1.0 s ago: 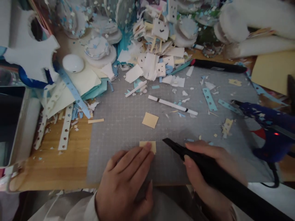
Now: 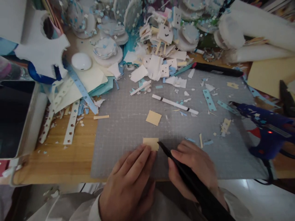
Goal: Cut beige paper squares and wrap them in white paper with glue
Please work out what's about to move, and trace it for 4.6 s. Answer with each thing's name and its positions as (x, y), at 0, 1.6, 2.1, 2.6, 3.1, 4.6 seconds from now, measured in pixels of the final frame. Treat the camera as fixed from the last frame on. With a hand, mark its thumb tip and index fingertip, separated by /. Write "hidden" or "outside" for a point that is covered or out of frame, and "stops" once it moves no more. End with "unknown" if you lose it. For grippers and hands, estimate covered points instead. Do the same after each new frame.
black utility knife: (195, 185) (205, 191) (206, 187) (221, 186) (237, 184) (226, 208)
small beige paper rectangle: (151, 144) (150, 147) (150, 145) (149, 146) (150, 147) (151, 163)
left hand: (150, 177)/(157, 155) (163, 208)/(171, 193) (160, 184)/(162, 160) (161, 184)/(163, 163) (166, 187)/(163, 158) (146, 188)/(155, 169)

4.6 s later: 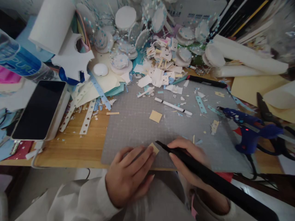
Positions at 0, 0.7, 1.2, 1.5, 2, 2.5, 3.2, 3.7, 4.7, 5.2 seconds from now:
black utility knife: (210, 177) (192, 172) (193, 171) (190, 176) (188, 177) (190, 178) (236, 174) (186, 121) (187, 126) (187, 126)
small beige paper rectangle: (153, 149) (154, 148) (154, 149) (154, 149) (154, 149) (154, 149) (151, 155) (129, 162) (150, 187) (144, 178)
left hand: (148, 171)/(156, 155) (151, 166)/(157, 154) (150, 166)/(156, 153) (152, 169)/(156, 153) (153, 173)/(156, 153) (151, 171)/(156, 153) (149, 170)/(155, 160) (117, 169)/(122, 164) (139, 186)/(146, 185) (136, 176)/(142, 175)
right hand: (171, 154)/(170, 149) (166, 153)/(165, 159) (165, 154)/(160, 155) (165, 155)/(156, 151) (167, 157)/(161, 159) (169, 158)/(162, 160) (198, 139)/(198, 133) (192, 107)/(179, 100) (164, 201)/(168, 207) (192, 166)/(190, 178)

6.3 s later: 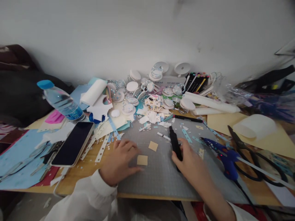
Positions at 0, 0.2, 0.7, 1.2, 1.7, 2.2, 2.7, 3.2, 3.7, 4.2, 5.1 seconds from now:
black utility knife: (176, 146) (186, 136) (181, 129) (185, 133) stops
small beige paper square: (153, 146) (153, 146) (153, 146) (152, 146) (151, 143) (150, 140) (149, 141) (154, 128) stops
wide beige paper strip: hidden hidden hidden hidden hidden hidden (107, 82) (135, 138) (161, 144) (153, 146) (152, 151)
left hand: (141, 169)/(142, 153) (146, 165)/(144, 158) (135, 160)/(136, 162) (123, 150)/(129, 149) (133, 136)/(138, 134) (118, 91)/(115, 89) (109, 79)/(115, 87) (132, 137)/(136, 132) (140, 160)/(141, 152) (147, 149)/(147, 149) (150, 163)/(157, 158)
right hand: (175, 150)/(178, 140) (186, 142)/(187, 134) (175, 144)/(173, 139) (157, 144)/(152, 146) (155, 145)/(152, 148) (152, 142)/(150, 142) (152, 142)/(150, 143) (160, 132)/(157, 125) (167, 146)/(167, 148) (159, 145)/(158, 145) (153, 158)/(153, 154)

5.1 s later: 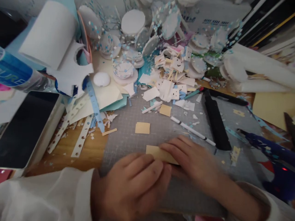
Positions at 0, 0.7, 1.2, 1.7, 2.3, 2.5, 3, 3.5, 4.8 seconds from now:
black utility knife: (216, 121) (216, 121) (217, 115) (258, 102) (215, 121) (207, 120) (206, 119) (205, 119) (215, 129)
left hand: (158, 182)/(172, 173) (181, 205)/(168, 162) (170, 190)/(167, 162) (167, 194)/(164, 161) (172, 201)/(165, 160) stops
right hand: (161, 162)/(160, 151) (220, 121)/(209, 110) (211, 117)/(219, 101) (261, 108)/(286, 99) (219, 117)/(217, 98) (211, 117)/(209, 100) (211, 117)/(207, 100) (208, 117)/(205, 101) (241, 110)/(203, 103)

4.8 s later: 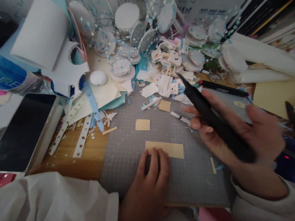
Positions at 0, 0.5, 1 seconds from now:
black utility knife: (217, 121) (229, 110) (219, 143)
left hand: (176, 195)/(167, 156) (174, 188)/(167, 156) (172, 186)/(167, 156)
right hand: (242, 99)/(203, 95) (220, 109)/(210, 113) (189, 133)/(189, 109)

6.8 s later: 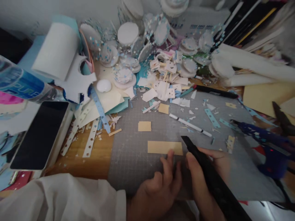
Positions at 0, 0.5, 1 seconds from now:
black utility knife: (212, 178) (256, 199) (197, 126)
wide beige paper strip: (165, 148) (174, 152) (174, 152)
left hand: (175, 181)/(180, 163) (173, 200)/(180, 186) (126, 171)/(145, 160)
right hand: (190, 154)/(197, 153) (223, 152)/(225, 148) (205, 107)/(193, 104)

